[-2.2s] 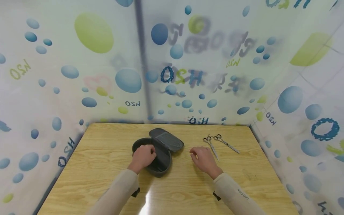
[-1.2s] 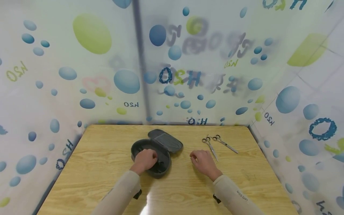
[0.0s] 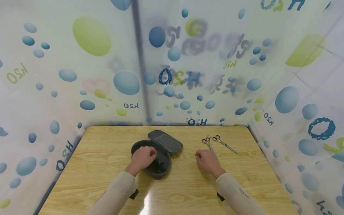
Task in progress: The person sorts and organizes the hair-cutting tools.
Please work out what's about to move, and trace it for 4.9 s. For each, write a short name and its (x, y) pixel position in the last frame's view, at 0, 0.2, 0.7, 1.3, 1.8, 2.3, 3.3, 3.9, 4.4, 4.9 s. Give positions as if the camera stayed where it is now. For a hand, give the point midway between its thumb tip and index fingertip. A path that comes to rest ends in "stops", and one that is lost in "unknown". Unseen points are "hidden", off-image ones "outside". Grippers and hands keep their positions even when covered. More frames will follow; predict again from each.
silver hair scissors: (210, 147) (210, 147) (210, 147) (210, 147) (210, 147) (209, 149) (207, 150) (203, 149) (200, 146) (194, 148)
right hand: (193, 157) (199, 154) (209, 149) (208, 151) (208, 150) (209, 152) (205, 152) (202, 150) (198, 148) (192, 149)

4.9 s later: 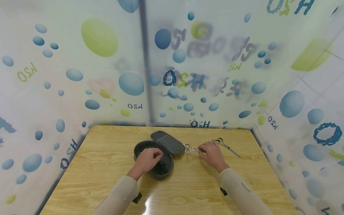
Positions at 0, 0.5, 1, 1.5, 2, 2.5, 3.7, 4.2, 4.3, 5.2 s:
silver hair scissors: (197, 150) (189, 154) (183, 157) (181, 158) (180, 159) (179, 159) (180, 153) (178, 150) (178, 150) (174, 151)
left hand: (159, 156) (164, 152) (172, 154) (176, 159) (175, 161) (175, 161) (162, 148) (172, 153) (173, 152) (171, 149)
right hand: (195, 151) (188, 154) (181, 158) (179, 159) (177, 160) (177, 161) (180, 158) (178, 152) (178, 152) (172, 155)

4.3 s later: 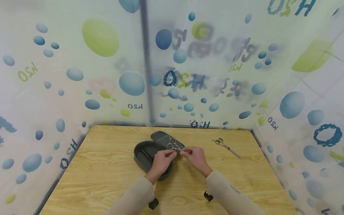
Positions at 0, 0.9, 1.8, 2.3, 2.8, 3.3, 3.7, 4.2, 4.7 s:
dark gray zippered case: (161, 153) (161, 153) (161, 153) (161, 153) (161, 153) (162, 153) (165, 156) (166, 161) (166, 165)
silver hair scissors: (178, 150) (174, 151) (163, 146) (161, 147) (159, 147) (159, 146) (159, 143) (157, 139) (157, 136)
left hand: (173, 152) (171, 149) (159, 144) (156, 145) (154, 144) (155, 144) (154, 141) (152, 136) (152, 133)
right hand: (178, 152) (172, 155) (182, 151) (182, 147) (182, 146) (183, 145) (186, 152) (185, 162) (185, 170)

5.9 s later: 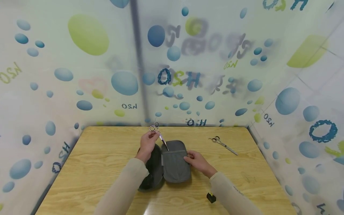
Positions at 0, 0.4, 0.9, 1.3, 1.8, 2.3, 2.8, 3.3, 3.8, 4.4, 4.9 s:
dark gray zippered case: (163, 165) (163, 165) (162, 170) (161, 171) (162, 173) (162, 173) (162, 174) stops
silver hair scissors: (160, 136) (161, 137) (162, 141) (163, 145) (164, 148) (164, 149) (165, 152) (165, 155) (166, 157) (169, 159) (170, 160)
left hand: (156, 133) (157, 134) (158, 139) (159, 142) (160, 146) (160, 146) (160, 143) (160, 146) (161, 147) (164, 149) (166, 150)
right hand: (181, 154) (181, 154) (179, 158) (179, 159) (179, 162) (176, 155) (177, 158) (177, 158) (177, 155) (169, 164) (170, 163)

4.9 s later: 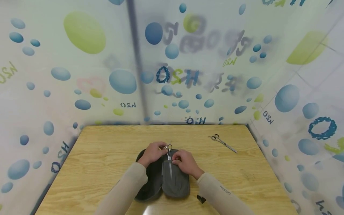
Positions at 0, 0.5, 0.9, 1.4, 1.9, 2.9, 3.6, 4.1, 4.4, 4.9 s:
silver hair scissors: (169, 159) (169, 160) (168, 160) (169, 161) (169, 163) (169, 165) (170, 166) (171, 167) stops
left hand: (165, 149) (165, 150) (164, 151) (165, 150) (166, 153) (166, 155) stops
right hand: (170, 162) (177, 156) (179, 161) (180, 157) (180, 156) (181, 156) (181, 157) (181, 158) (181, 160) (181, 162)

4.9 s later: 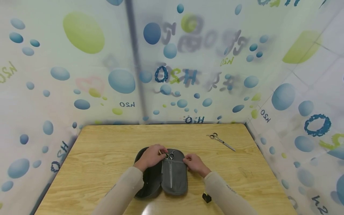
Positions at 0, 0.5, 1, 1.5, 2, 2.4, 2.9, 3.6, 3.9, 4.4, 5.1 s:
hair scissors with black finger rings: (221, 141) (221, 141) (221, 141) (221, 141) (221, 142) (220, 146) (218, 149) (211, 149) (205, 147) (188, 142) (176, 148)
left hand: (164, 155) (160, 152) (155, 152) (152, 153) (153, 154) (154, 154) (155, 153) (161, 151) (164, 150) (170, 146) (170, 145)
right hand: (180, 161) (183, 161) (200, 150) (216, 142) (218, 144) (217, 147) (216, 153) (208, 152) (202, 148) (185, 145) (175, 149)

